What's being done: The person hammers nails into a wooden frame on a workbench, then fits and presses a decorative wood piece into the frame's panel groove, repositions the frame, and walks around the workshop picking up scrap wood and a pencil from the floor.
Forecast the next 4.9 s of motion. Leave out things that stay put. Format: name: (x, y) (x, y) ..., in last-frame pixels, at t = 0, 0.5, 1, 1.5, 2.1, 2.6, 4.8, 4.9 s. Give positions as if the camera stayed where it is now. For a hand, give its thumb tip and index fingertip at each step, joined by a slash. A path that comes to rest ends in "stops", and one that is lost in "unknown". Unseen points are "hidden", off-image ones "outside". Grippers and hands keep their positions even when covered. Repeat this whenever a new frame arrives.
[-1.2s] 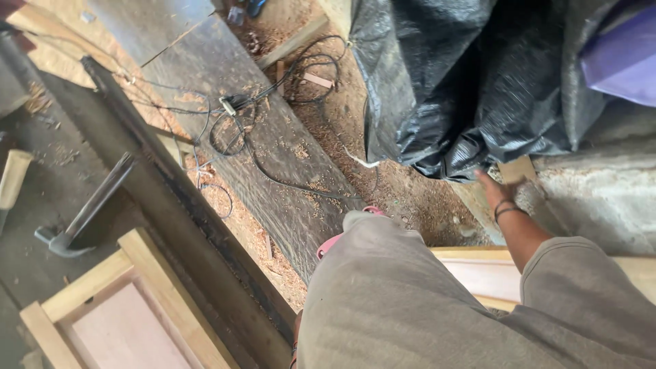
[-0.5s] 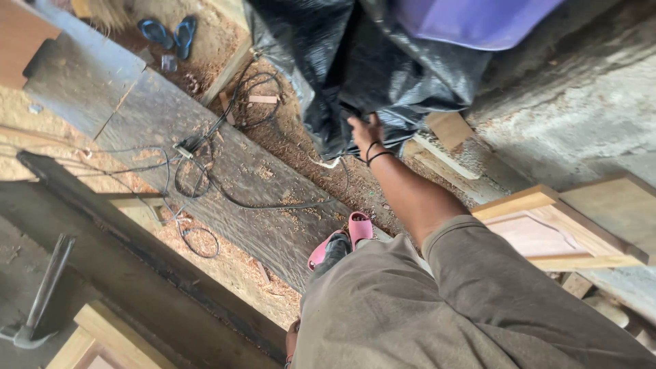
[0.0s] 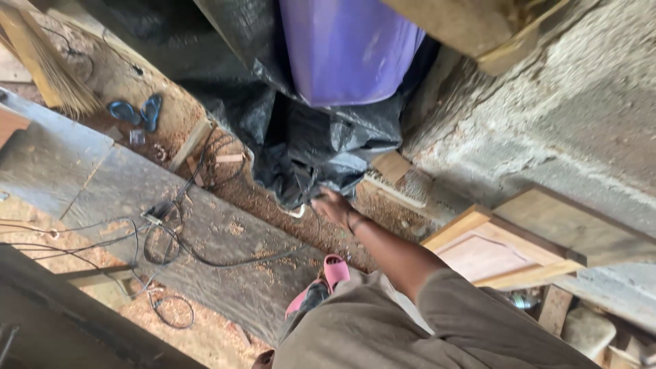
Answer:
black plastic tarp: (297, 128) (362, 123) stops
left hand: (281, 349)/(277, 345) (285, 341)/(280, 344) (315, 353)/(309, 352) (307, 355)/(298, 350) (291, 335)/(288, 331) (300, 312)/(294, 308) unknown
right hand: (312, 202)/(316, 198) (403, 301)/(411, 300) (377, 270)/(381, 260) (353, 273)/(354, 259) (294, 211)/(296, 195) (212, 68)/(216, 50) outside outside

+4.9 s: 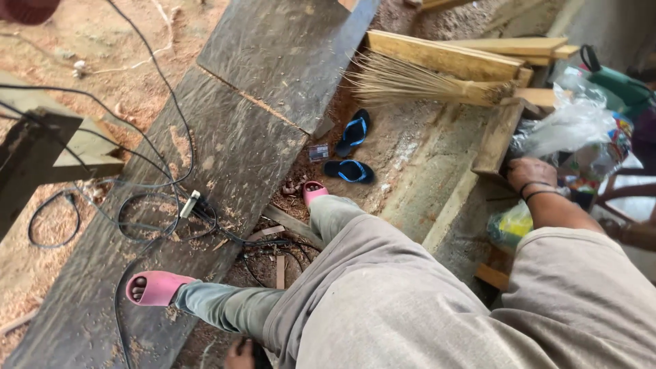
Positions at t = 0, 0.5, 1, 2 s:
left hand: (252, 330)/(246, 329) (278, 331)/(273, 332) (299, 336)/(296, 340) (267, 325)/(258, 317)
right hand: (513, 167)/(511, 164) (529, 148)/(529, 145) (533, 97)/(546, 95) (287, 197)/(282, 185)

